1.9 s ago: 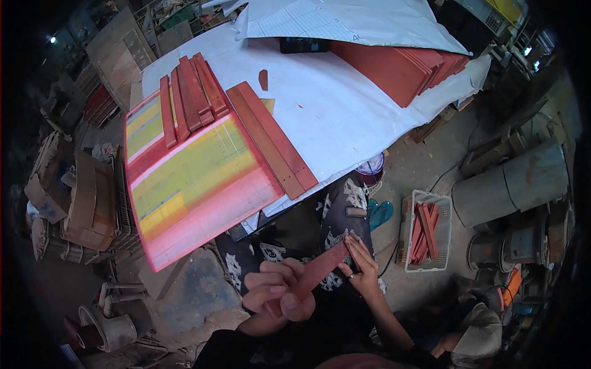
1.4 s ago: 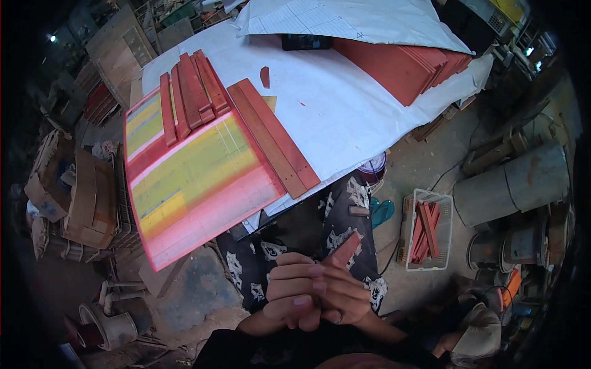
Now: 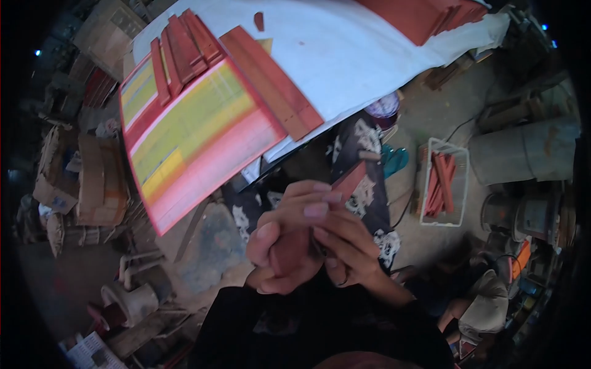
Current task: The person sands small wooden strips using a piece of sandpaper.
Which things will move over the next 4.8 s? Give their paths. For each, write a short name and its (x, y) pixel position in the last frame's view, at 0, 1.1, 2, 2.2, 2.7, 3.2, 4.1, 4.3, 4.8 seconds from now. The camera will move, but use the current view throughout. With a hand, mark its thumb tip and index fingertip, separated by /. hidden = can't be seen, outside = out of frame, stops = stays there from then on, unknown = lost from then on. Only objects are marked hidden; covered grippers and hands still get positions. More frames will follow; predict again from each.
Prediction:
red wooden strip: (338, 192) (314, 210) (324, 211) (331, 208) (351, 198) (351, 196) (345, 191) (337, 192) (323, 190)
folded piece of sandpaper: (319, 247) (309, 243) hidden hidden hidden (374, 172) (368, 178) (368, 179) (360, 188)
left hand: (260, 299)/(250, 233) (255, 285)/(200, 245) (248, 281)/(215, 250) (259, 287)/(237, 253) (259, 277)/(298, 249) (257, 274)/(294, 247) (275, 298)/(281, 232) (285, 286)/(284, 217) (293, 265)/(299, 212)
right hand: (330, 251)/(316, 230) (309, 255)/(305, 240) (331, 227)/(331, 213) (333, 225)/(333, 210) (365, 198)/(361, 185) (377, 180)/(376, 170) (371, 174)/(372, 162) (369, 178)/(369, 163) (367, 192)/(364, 167)

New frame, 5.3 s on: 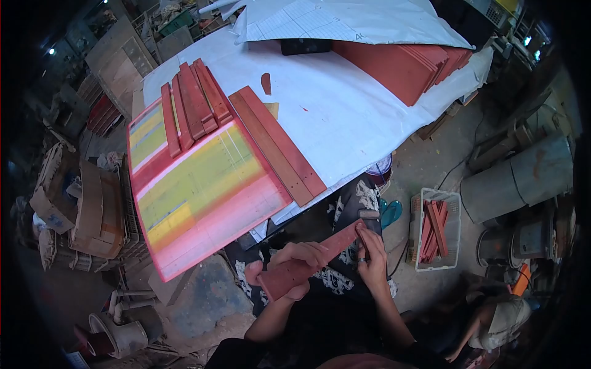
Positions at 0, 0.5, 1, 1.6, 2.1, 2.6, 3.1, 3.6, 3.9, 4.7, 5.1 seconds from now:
red wooden strip: (319, 255) (318, 262) (316, 265) (312, 269) (298, 284) (295, 254) (307, 268) (293, 252) (277, 259) (348, 268) (359, 276)
folded piece of sandpaper: (361, 245) (355, 250) (358, 247) (350, 255) (354, 269) (377, 249) (382, 251) (349, 235) (333, 236) (386, 256) (367, 282)
left hand: (299, 300)/(287, 244) (286, 311)/(274, 276) (271, 313)/(281, 292) (272, 316)/(275, 289) (244, 305)/(240, 301) (188, 274)/(196, 267) (211, 288)/(221, 273) (226, 286)/(230, 272) (212, 295)/(216, 280) (324, 239)/(326, 209) (345, 248)/(345, 181)
right hand: (366, 250)/(362, 230) (361, 259)/(354, 237) (363, 251)/(357, 231) (356, 260)/(346, 244) (360, 272)/(355, 254) (400, 227)/(374, 228) (390, 220)/(371, 232) (360, 210)/(342, 216) (332, 217)/(324, 227) (383, 266)/(382, 250) (350, 268)/(351, 253)

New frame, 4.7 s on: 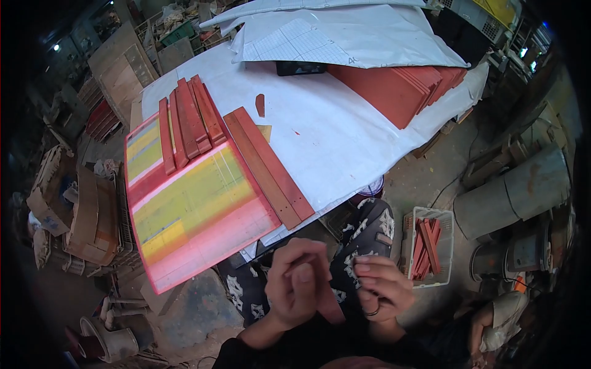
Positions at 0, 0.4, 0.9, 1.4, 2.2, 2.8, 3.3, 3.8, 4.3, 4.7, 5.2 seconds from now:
red wooden strip: (325, 295) (335, 303) (345, 302) (344, 300) (343, 305) (341, 309) (346, 293) (341, 279) (341, 283) (338, 292) (321, 277)
folded piece of sandpaper: (364, 284) (344, 308) hidden hidden hidden (347, 306) (352, 312) (348, 295) (350, 300) (348, 305) (337, 304)
left hand: (303, 269)/(307, 240) (321, 279)/(326, 214) (331, 272)/(333, 214) (331, 274)/(331, 217) (326, 278)/(330, 222) (327, 295)/(321, 224) (343, 300)/(344, 247) (335, 288)/(339, 238) (331, 298)/(350, 247) (330, 312)/(343, 248) (304, 283)/(312, 233)
right hand: (360, 294)/(359, 278) (329, 295)/(327, 283) (344, 290)/(342, 276) (343, 283)/(344, 267) (341, 286)/(340, 274) (342, 289)/(341, 278) (343, 308)/(341, 295) (348, 305)/(338, 286) (348, 304)/(340, 286) (349, 313)/(336, 293) (349, 314)/(333, 297)

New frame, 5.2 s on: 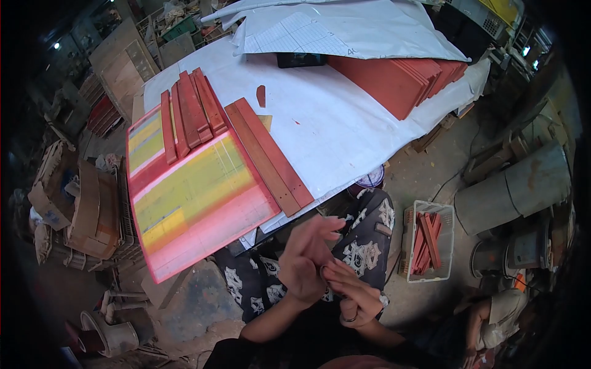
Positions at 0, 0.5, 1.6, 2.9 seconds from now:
red wooden strip: (319, 258) (323, 271) (320, 290) (326, 316)
folded piece of sandpaper: (334, 288) (368, 263) (341, 277) (356, 260)
left hand: (301, 264)/(310, 214) (304, 274)/(307, 247) (304, 311)/(304, 282) (322, 242)/(356, 244)
right hand: (347, 299)/(331, 281) (381, 271)/(369, 249) (349, 293)/(341, 276) (331, 294)/(321, 283)

